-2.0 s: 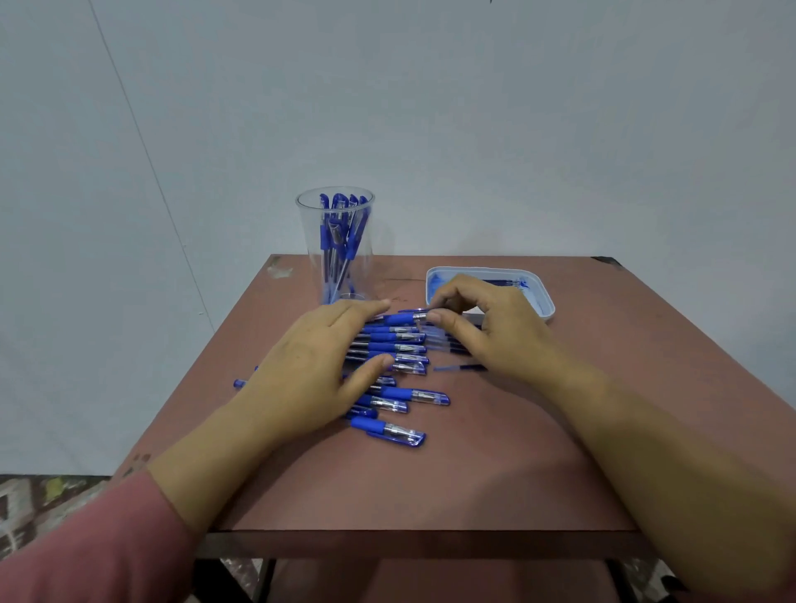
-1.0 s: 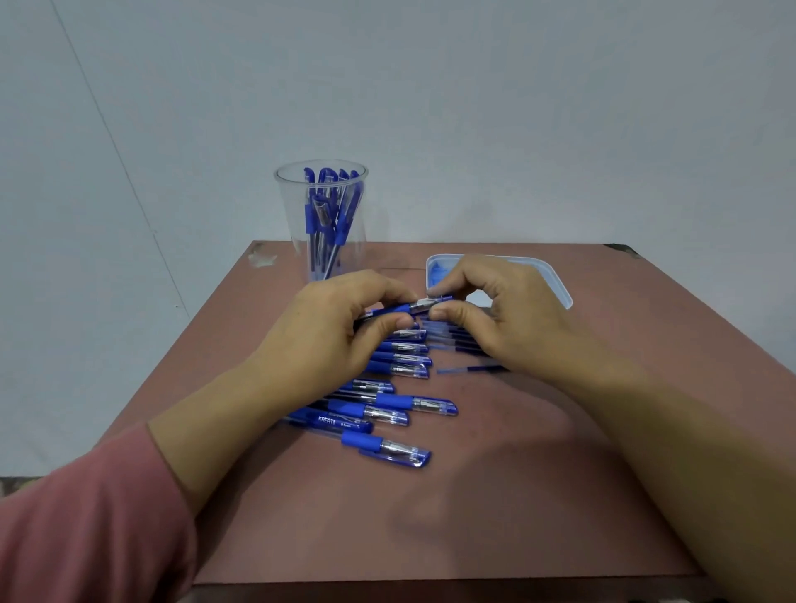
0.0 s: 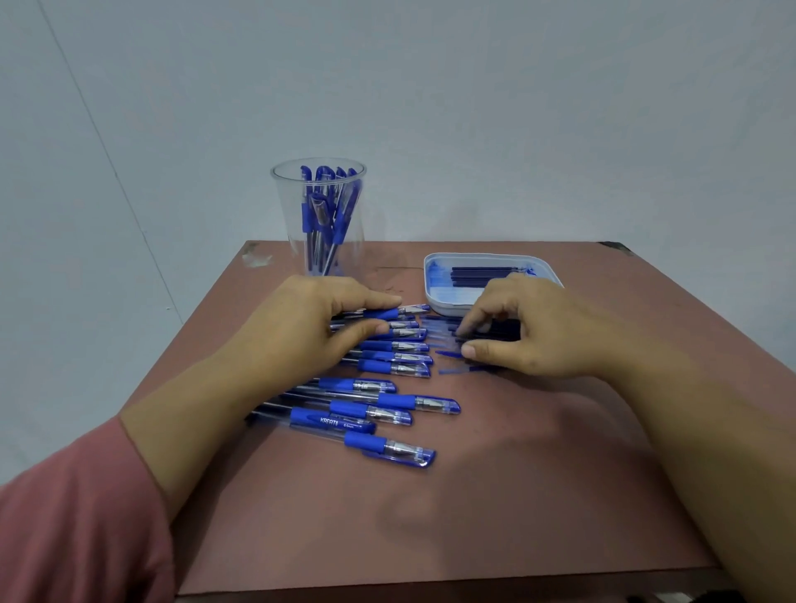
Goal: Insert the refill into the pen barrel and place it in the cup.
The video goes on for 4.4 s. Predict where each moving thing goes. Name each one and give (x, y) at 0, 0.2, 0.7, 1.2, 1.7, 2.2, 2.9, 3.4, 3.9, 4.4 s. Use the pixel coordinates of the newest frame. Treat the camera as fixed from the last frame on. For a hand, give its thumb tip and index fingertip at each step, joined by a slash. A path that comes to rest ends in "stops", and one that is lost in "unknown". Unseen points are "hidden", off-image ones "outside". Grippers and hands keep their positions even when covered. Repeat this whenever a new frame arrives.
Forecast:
silver pen tip cone: (414, 310) (420, 314) (418, 315) (417, 314) (417, 312) (420, 310) (437, 341) stops
blue ink refill: hidden hidden hidden hidden hidden hidden (409, 304) (411, 306) (425, 304) (453, 306)
right hand: (459, 349)/(457, 341) (432, 309)/(429, 311) (422, 316)/(420, 307) (422, 314)/(413, 308) (418, 315)/(418, 298) (419, 308)/(410, 312) (441, 333)/(422, 336) (431, 328)/(426, 316) (445, 305)/(435, 297) (432, 314)/(417, 295)

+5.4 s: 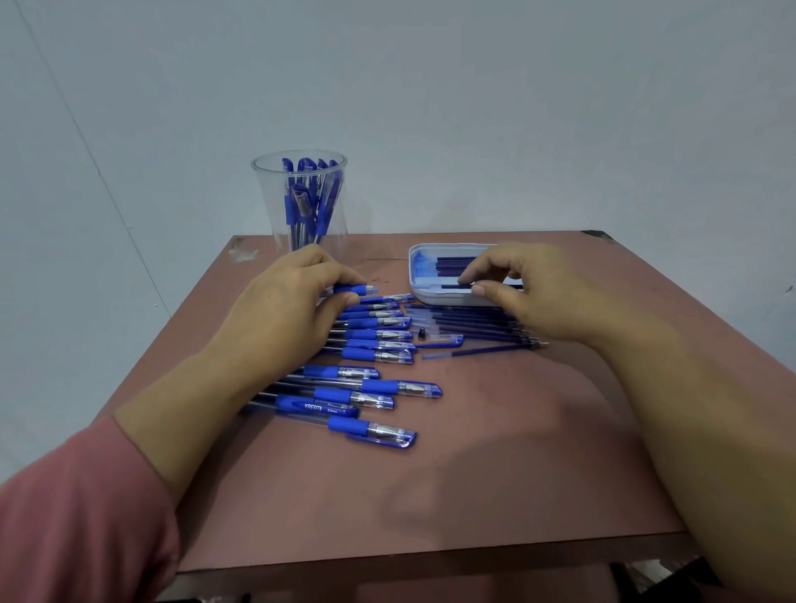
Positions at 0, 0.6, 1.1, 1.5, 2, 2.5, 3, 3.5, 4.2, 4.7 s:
blue ink refill: (468, 287) (472, 307) hidden hidden hidden hidden hidden hidden hidden hidden
blue ink refill: hidden hidden hidden (470, 271) (466, 268) (435, 292) (433, 293) (440, 289) (437, 287) (434, 296)
left hand: (352, 291)/(361, 275) (361, 301)/(372, 283) (361, 302)/(371, 283) (364, 303)/(374, 283) (361, 303)/(372, 283) (356, 296)/(366, 275) (355, 290)/(364, 272) (358, 303)/(374, 284) (356, 298)/(368, 276) (357, 298)/(369, 277)
right hand: (471, 286)/(460, 287) (471, 311)/(463, 306) (462, 282)/(451, 272) (462, 282)/(459, 267) (461, 266)/(462, 266) (436, 298)/(422, 287) (434, 299)/(423, 290) (440, 288)/(424, 285) (437, 289)/(422, 285) (434, 300)/(425, 294)

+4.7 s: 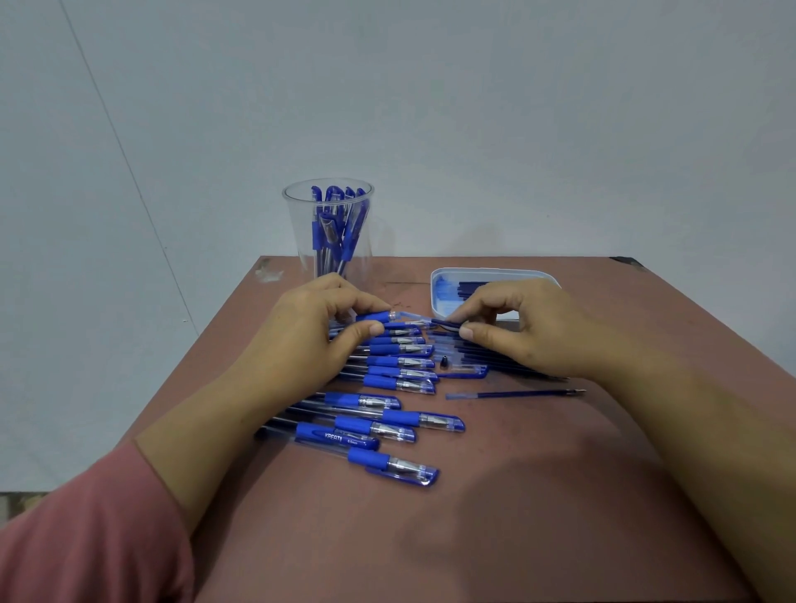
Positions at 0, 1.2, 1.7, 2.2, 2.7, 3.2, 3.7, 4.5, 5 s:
blue-grip pen barrel: (363, 318) (376, 327) (373, 323) (372, 322) (372, 319) (381, 326) (381, 325) (382, 324) (375, 325)
silver pen tip cone: (444, 363) (444, 363) (444, 363) (441, 306) (438, 307) (418, 323) (421, 325) (426, 322) (415, 322)
blue ink refill: (458, 326) (424, 324) (418, 320) (414, 319) (415, 315) hidden hidden hidden hidden
left hand: (379, 325)/(392, 304) (394, 332)/(406, 311) (388, 326)/(400, 307) (390, 327)/(399, 306) (390, 323)/(400, 303) (399, 330)/(411, 310) (399, 331)/(409, 309) (403, 333)/(409, 310) (392, 332)/(397, 311)
right hand: (457, 330)/(448, 324) (424, 340)/(405, 313) (441, 346)/(433, 330) (441, 312)/(441, 309) (439, 312)/(438, 302) (416, 322)/(413, 322) (420, 330)/(412, 313) (416, 329)/(412, 308) (454, 364)/(454, 344)

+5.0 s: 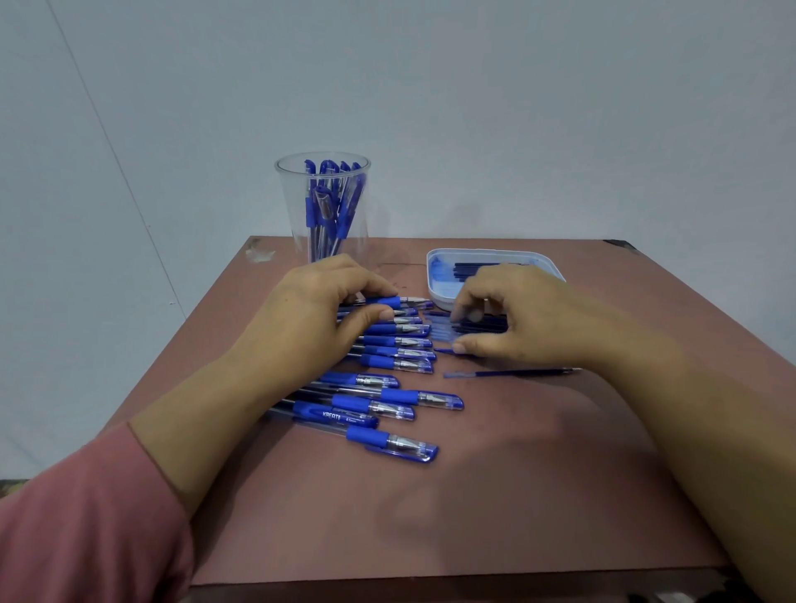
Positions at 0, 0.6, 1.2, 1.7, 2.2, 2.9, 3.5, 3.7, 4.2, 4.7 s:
blue-grip pen barrel: (373, 303) (375, 305) (386, 314) (382, 306) (437, 210) (340, 209) (329, 226) hidden hidden hidden
clear pen cap with blue clip: (455, 352) (456, 357) (443, 313) (439, 305) (514, 196) (347, 144) hidden hidden hidden hidden
silver pen tip cone: (414, 301) (417, 303) (427, 315) hidden hidden hidden hidden hidden hidden hidden
blue-grip pen barrel: (364, 361) (364, 361) (364, 361) (364, 361) (364, 361) (364, 361) (364, 361) (364, 361) (361, 331) (388, 290)
clear pen cap with blue clip: (414, 366) (414, 366) (414, 366) (414, 366) (414, 366) (414, 366) (414, 366) (414, 366) (421, 330) (440, 285)
silver pen tip cone: hidden hidden hidden hidden (407, 367) (407, 367) (407, 367) (407, 367) (413, 331) (432, 285)
left hand: (391, 311)/(396, 290) (395, 311)/(400, 288) (406, 320)/(414, 300) (400, 312)/(406, 287) (373, 391)/(351, 319) (371, 383)/(353, 318) (368, 381)/(352, 318) (369, 378)/(354, 319) (368, 361)/(358, 309) (399, 299)/(410, 278)
right hand: (452, 343)/(453, 324) (453, 358)/(452, 347) (426, 321)/(416, 302) (415, 311)/(412, 302) (485, 204)/(481, 195) (351, 134)/(331, 122) (423, 338)/(412, 321) (414, 375)/(411, 358) (424, 330)/(418, 318) (436, 304)/(436, 282)

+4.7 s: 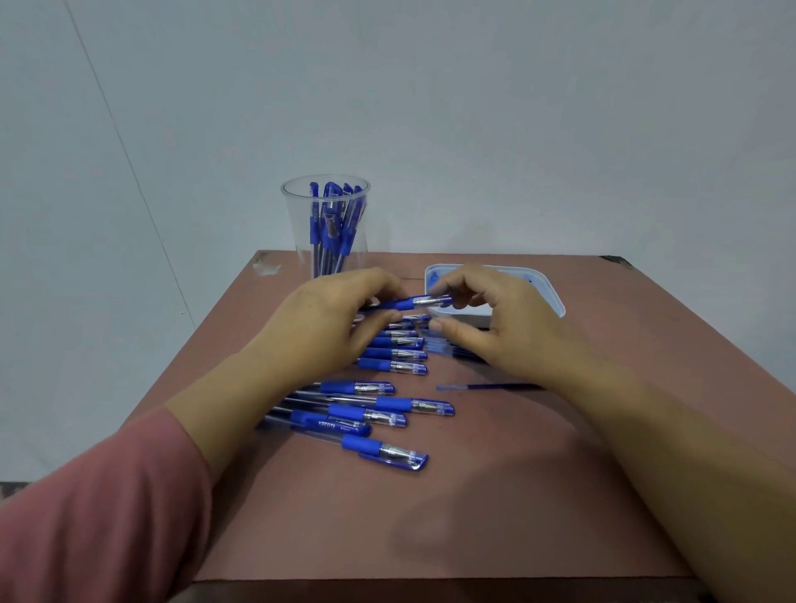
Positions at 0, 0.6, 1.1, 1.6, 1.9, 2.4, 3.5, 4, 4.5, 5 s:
blue-grip pen barrel: (383, 305) (377, 315) (353, 319) (366, 317) (372, 319) (382, 323) (374, 319) stops
clear pen cap with blue clip: (433, 301) (425, 310) (453, 325) (423, 379) stops
silver pen tip cone: (424, 301) (416, 311) (391, 314) (412, 315) (415, 317) (413, 320) (412, 320) (414, 319) (419, 318) (461, 364)
left hand: (394, 314)/(405, 294) (400, 321)/(409, 303) (378, 325)/(396, 304) (381, 326)/(400, 299) (387, 330)/(404, 305) (389, 329)/(407, 314) (388, 330)/(403, 305) (391, 328)/(404, 306) (389, 324)/(400, 305) (384, 330)/(399, 308)
right hand: (428, 319)/(428, 299) (424, 311)/(420, 303) (456, 326)/(458, 321) (424, 325)/(433, 321) (419, 316)/(417, 322) (422, 314)/(416, 303) (408, 321)/(410, 325) (412, 309)/(418, 325) (412, 323)/(415, 321) (458, 364)/(445, 365)

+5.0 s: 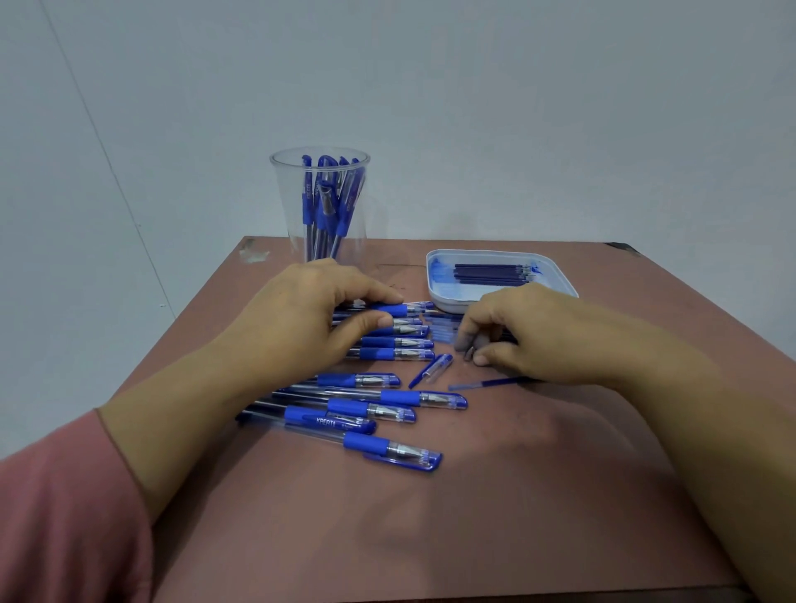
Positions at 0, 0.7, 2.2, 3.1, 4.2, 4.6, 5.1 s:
blue-grip pen barrel: (372, 311) (374, 307) (367, 302) (366, 302) (359, 288) (356, 291) (376, 312)
blue ink refill: (425, 307) (445, 306) (491, 309) hidden hidden hidden hidden
blue ink refill: hidden hidden hidden (493, 293) (464, 299) (457, 307) (467, 312)
left hand: (388, 317)/(405, 292) (391, 317)/(409, 289) (385, 307)/(400, 285) (385, 308)/(400, 286) (378, 293)/(386, 269) (376, 297)/(386, 273) (395, 320)/(411, 295)
right hand: (469, 353)/(456, 355) (452, 316)/(446, 300) (501, 286)/(486, 293) (493, 298)/(488, 292) (464, 310)/(460, 299) (455, 321)/(454, 308) (441, 330)/(433, 303)

